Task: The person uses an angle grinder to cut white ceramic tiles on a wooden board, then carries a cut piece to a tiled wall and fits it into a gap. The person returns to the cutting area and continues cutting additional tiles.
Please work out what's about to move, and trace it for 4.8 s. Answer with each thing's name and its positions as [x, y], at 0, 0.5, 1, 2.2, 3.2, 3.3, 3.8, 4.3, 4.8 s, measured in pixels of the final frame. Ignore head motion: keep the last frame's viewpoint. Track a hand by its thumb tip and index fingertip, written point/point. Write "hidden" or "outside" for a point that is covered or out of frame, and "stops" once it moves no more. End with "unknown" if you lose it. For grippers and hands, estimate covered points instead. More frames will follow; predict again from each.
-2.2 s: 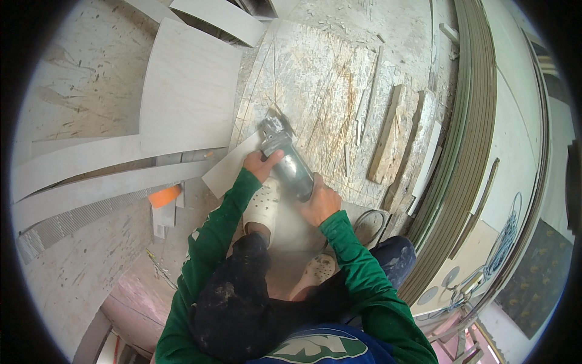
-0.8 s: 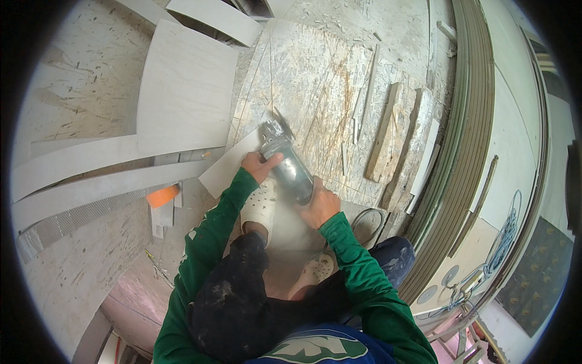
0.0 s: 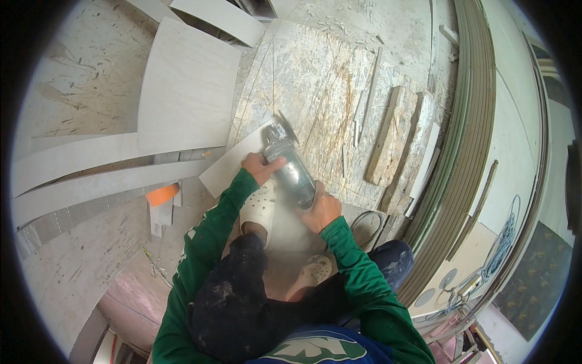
teal and silver angle grinder: [289, 165] [289, 166] [289, 166] [287, 164] [288, 170] [289, 170] [286, 158] [279, 155] [339, 148]
left hand: [284, 162]/[272, 167] [283, 162]/[274, 166] [285, 164]/[274, 168] [281, 161]/[272, 166] [284, 166]/[271, 171] [284, 167]/[271, 173] [278, 153]/[275, 152] [281, 156]/[275, 146] [337, 174]/[328, 155]
right hand: [299, 207]/[316, 189] [299, 208]/[316, 188] [300, 208]/[316, 189] [298, 206]/[314, 189] [298, 211]/[315, 192] [298, 212]/[315, 193] [295, 200]/[312, 182] [288, 201]/[307, 172] [324, 186]/[350, 161]

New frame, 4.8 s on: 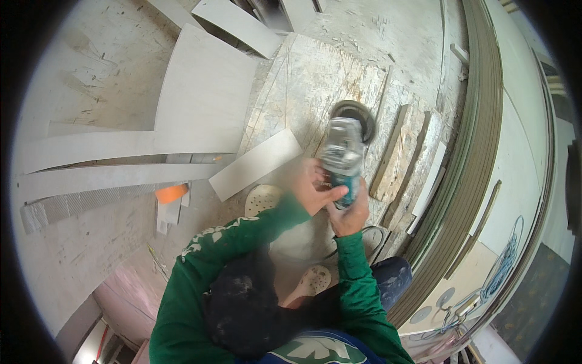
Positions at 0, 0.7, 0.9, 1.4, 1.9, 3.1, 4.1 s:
teal and silver angle grinder: [344, 162] [409, 204] [406, 212] [400, 203] [400, 206] [346, 165] [410, 187]
small rectangular white tile: [256, 164] [273, 153] [257, 152] [257, 156] [242, 154] [213, 147] [213, 147]
left hand: [340, 187]/[332, 168] [273, 160]/[260, 145] [262, 157]/[239, 157] [258, 160]/[236, 153] [237, 161]/[229, 157] [367, 190]/[359, 175] [217, 162]/[215, 170]
right hand: [328, 198]/[354, 175] [382, 237]/[393, 211] [386, 252]/[379, 224] [391, 240]/[374, 212] [392, 237]/[375, 214] [340, 210]/[369, 187] [370, 228]/[392, 204]

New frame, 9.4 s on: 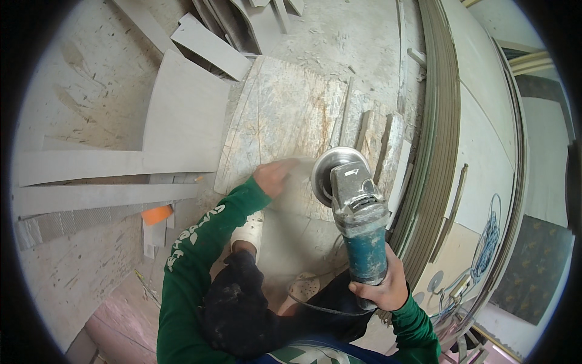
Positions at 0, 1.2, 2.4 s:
teal and silver angle grinder: [361, 227] [378, 221] [373, 223]
right hand: [352, 287]/[362, 244] [362, 278]/[372, 240] [358, 278]/[369, 241]

